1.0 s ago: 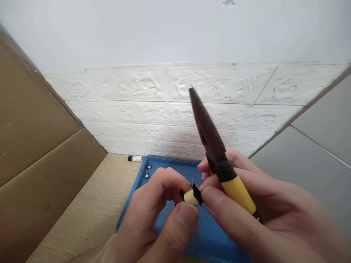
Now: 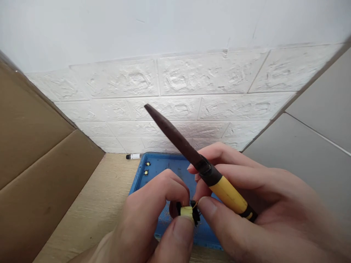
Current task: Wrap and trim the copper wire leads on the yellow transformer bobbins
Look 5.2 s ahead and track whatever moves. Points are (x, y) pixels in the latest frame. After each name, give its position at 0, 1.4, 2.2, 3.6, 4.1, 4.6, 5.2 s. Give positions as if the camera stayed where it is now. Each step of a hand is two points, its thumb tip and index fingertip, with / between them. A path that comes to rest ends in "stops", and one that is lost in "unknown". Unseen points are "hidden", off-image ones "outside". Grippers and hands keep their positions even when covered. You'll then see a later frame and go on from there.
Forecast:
yellow-handled needle-nose pliers: (204, 168) (212, 173) (208, 171) (207, 170) (210, 168) (205, 169) (209, 168)
yellow and black transformer bobbin: (188, 213) (188, 215) (188, 217) (189, 208) (186, 205) (188, 209) (187, 204)
left hand: (200, 212)/(190, 221) (183, 219)/(190, 214) (192, 216)/(200, 211) (179, 223)/(177, 189) (230, 213)/(204, 174) (182, 222)/(183, 194) (182, 213)/(190, 195)
right hand: (182, 183)/(188, 195) (168, 204)/(174, 198) (186, 203)/(187, 214) (194, 193)/(181, 217) (177, 194)/(186, 191) (177, 196)/(182, 189) (193, 193)/(192, 218)

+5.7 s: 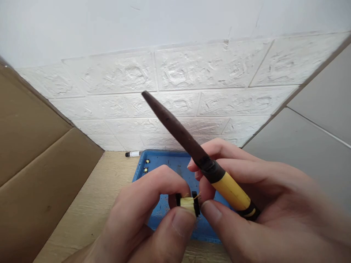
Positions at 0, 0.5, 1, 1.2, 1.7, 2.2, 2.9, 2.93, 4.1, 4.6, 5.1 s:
yellow-handled needle-nose pliers: (206, 165) (207, 165) (210, 161) (212, 159) (213, 159) (199, 158) (202, 155) (204, 153) (216, 152) (213, 167) (230, 150)
yellow and black transformer bobbin: (188, 205) (185, 202) (187, 202) (185, 201) (175, 195) (179, 189) (176, 171) (177, 170) (191, 186) (192, 206) (190, 208)
left hand: (179, 218)/(186, 193) (188, 212)/(188, 201) (204, 204)/(183, 214) (211, 216)/(179, 213) unknown
right hand: (190, 186)/(192, 212) (190, 188)/(190, 212) (183, 194)/(188, 211) (172, 188)/(183, 183) (176, 191)/(184, 209) (177, 170)/(179, 205) (176, 169)/(177, 191) (178, 169)/(180, 193) (188, 166)/(194, 187) (194, 184)/(200, 216) (213, 183)/(217, 203)

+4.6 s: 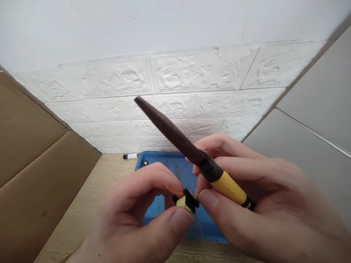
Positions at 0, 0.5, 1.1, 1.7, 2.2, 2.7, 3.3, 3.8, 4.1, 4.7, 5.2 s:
yellow-handled needle-nose pliers: (206, 165) (220, 149) (208, 165) (200, 172) (203, 171) (199, 176) (203, 167) (201, 170) (201, 172) (201, 174) (200, 175)
yellow and black transformer bobbin: (186, 202) (184, 205) (186, 204) (189, 211) (190, 212) (191, 223) (185, 205) (185, 208) (186, 209) (186, 211) (186, 212)
left hand: (193, 210)/(187, 202) (195, 206)/(188, 205) (191, 204)/(196, 202) (204, 209)/(202, 211) (205, 213)/(189, 212) (204, 227)/(189, 223) (204, 196)/(186, 210) (208, 202)/(188, 215) (207, 204)/(186, 211) (204, 211)/(187, 213) (201, 220)/(192, 214)
right hand: (189, 183)/(193, 212) (206, 180)/(207, 198) (192, 182)/(199, 212) (195, 185)/(196, 220) (178, 186)/(181, 194) (194, 198)/(195, 229) (189, 194)/(192, 214) (177, 188)/(183, 191) (184, 192)/(187, 206) (175, 183)/(181, 186) (179, 181)/(186, 182)

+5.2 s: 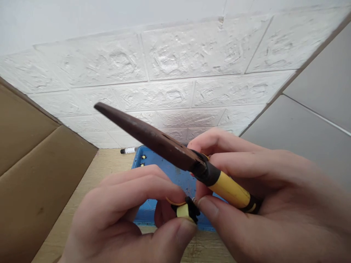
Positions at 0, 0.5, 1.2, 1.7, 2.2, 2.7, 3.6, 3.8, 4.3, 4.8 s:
yellow-handled needle-nose pliers: (201, 168) (205, 144) (206, 148) (198, 159) (200, 142) (204, 148) (200, 150) (217, 124) (202, 144) (193, 150)
yellow and black transformer bobbin: (186, 210) (174, 187) (168, 177) (168, 171) (161, 164) (160, 162) (161, 157) (157, 166) (167, 168) (166, 167)
left hand: (204, 222)/(193, 213) (195, 188)/(180, 192) (180, 177)/(178, 172) (173, 170)/(172, 167) (163, 166)/(164, 169) (163, 167)/(151, 159) (163, 152)/(172, 159) (170, 152)/(171, 155) (176, 158)/(186, 147) (169, 165)/(165, 120)
right hand: (178, 175)/(186, 177) (174, 170)/(183, 170) (182, 162)/(176, 179) (175, 167)/(169, 167) (168, 161)/(167, 156) (183, 160)/(175, 171) (186, 155)/(180, 177) (177, 157)/(183, 160) (161, 156)/(174, 145) (163, 161)/(172, 153)

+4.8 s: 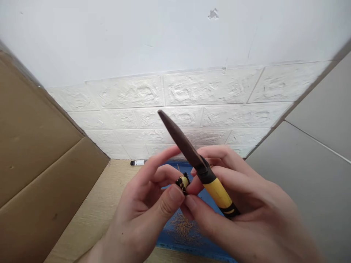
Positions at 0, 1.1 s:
yellow and black transformer bobbin: (183, 183) (182, 191)
left hand: (187, 182)/(187, 149) (202, 190)/(190, 197)
right hand: (179, 177)/(186, 171) (189, 186)/(186, 202)

